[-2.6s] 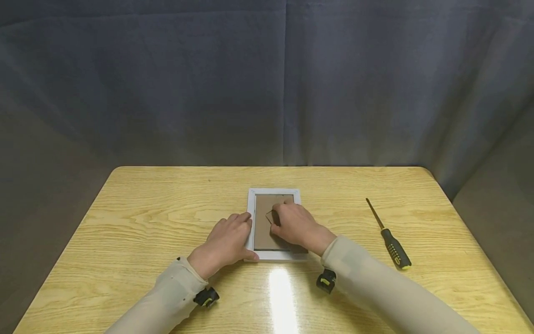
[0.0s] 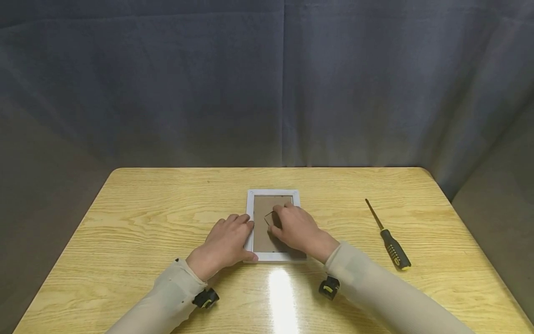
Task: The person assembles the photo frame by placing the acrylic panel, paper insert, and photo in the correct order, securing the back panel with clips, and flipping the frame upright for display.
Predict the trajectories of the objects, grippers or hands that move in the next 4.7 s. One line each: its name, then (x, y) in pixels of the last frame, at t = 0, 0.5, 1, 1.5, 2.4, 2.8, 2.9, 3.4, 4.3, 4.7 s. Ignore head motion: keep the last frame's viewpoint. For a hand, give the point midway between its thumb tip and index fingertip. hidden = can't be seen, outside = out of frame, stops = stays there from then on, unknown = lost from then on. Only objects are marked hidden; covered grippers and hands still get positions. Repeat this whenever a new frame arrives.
left hand: (258, 237) (263, 227) (269, 226) (275, 227) (285, 232) (289, 235) (292, 237) (299, 241) (302, 249) (301, 248)
right hand: (273, 216) (277, 212) (290, 210) (304, 210) (337, 212) (355, 216) (360, 218) (371, 224) (375, 219) (374, 217)

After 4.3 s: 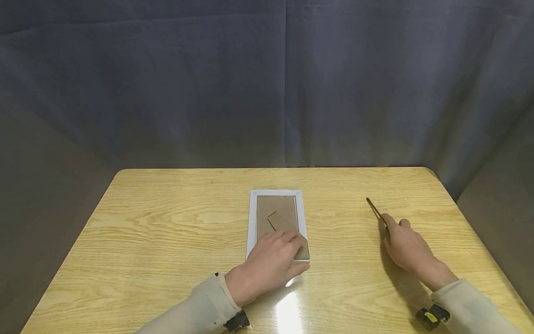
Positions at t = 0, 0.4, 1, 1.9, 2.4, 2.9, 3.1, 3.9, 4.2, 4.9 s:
screwdriver with black and yellow handle: (390, 235) (390, 230) (381, 228) (359, 227) (348, 229) (337, 229) (332, 228) (314, 223) stops
left hand: (304, 249) (304, 248) (298, 244) (277, 225) (265, 226) (261, 232) (260, 235) stops
right hand: (379, 220) (377, 217) (367, 214) (346, 214) (337, 217) (327, 218) (322, 216) (304, 211) stops

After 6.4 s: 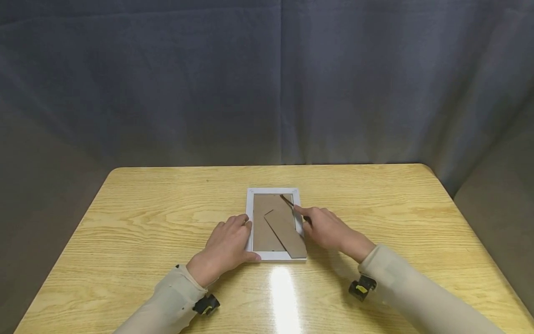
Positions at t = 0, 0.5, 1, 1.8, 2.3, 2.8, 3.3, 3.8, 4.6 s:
screwdriver with black and yellow handle: (309, 220) (309, 220) (309, 219) (298, 225) (287, 232) stops
right hand: (298, 211) (299, 211) (299, 211) (289, 217) (279, 225) stops

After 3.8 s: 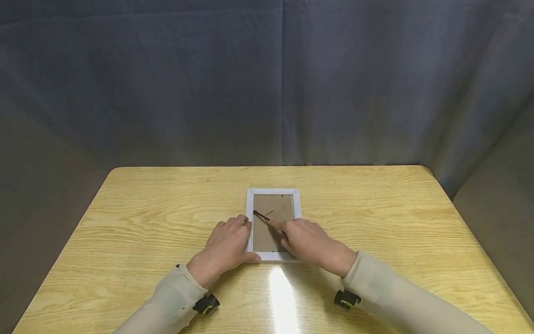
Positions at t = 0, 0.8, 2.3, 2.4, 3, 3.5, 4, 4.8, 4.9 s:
screwdriver with black and yellow handle: (285, 234) (285, 235) (286, 235) (286, 235) (290, 231) (306, 224) (327, 231) (338, 237) (338, 236)
right hand: (277, 227) (277, 227) (278, 227) (279, 227) (281, 224) (294, 216) (310, 223) (324, 232) (323, 232)

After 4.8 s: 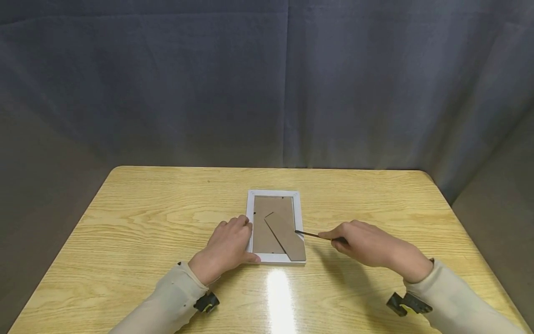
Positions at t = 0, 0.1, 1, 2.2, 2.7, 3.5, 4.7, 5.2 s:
screwdriver with black and yellow handle: (338, 239) (338, 239) (336, 239) (334, 239) (330, 239) (319, 259) stops
right hand: (324, 234) (323, 235) (323, 234) (321, 233) (317, 231) (306, 252) (306, 253) (310, 257)

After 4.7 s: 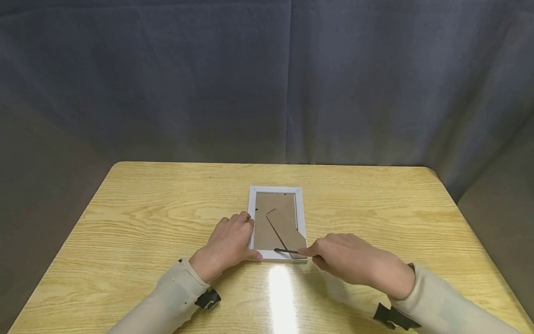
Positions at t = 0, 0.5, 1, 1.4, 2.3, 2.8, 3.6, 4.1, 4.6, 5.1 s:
screwdriver with black and yellow handle: (320, 255) (319, 255) (319, 255) (318, 254) (318, 254) (320, 251) (320, 234) (328, 230) (339, 223) (352, 220)
left hand: (258, 239) (258, 238) (258, 238) (258, 239) (258, 238) (259, 235) (264, 217) (270, 220) (277, 223) (282, 228)
right hand: (309, 250) (312, 254) (308, 249) (305, 250) (305, 250) (305, 246) (308, 225) (316, 218) (326, 212) (340, 209)

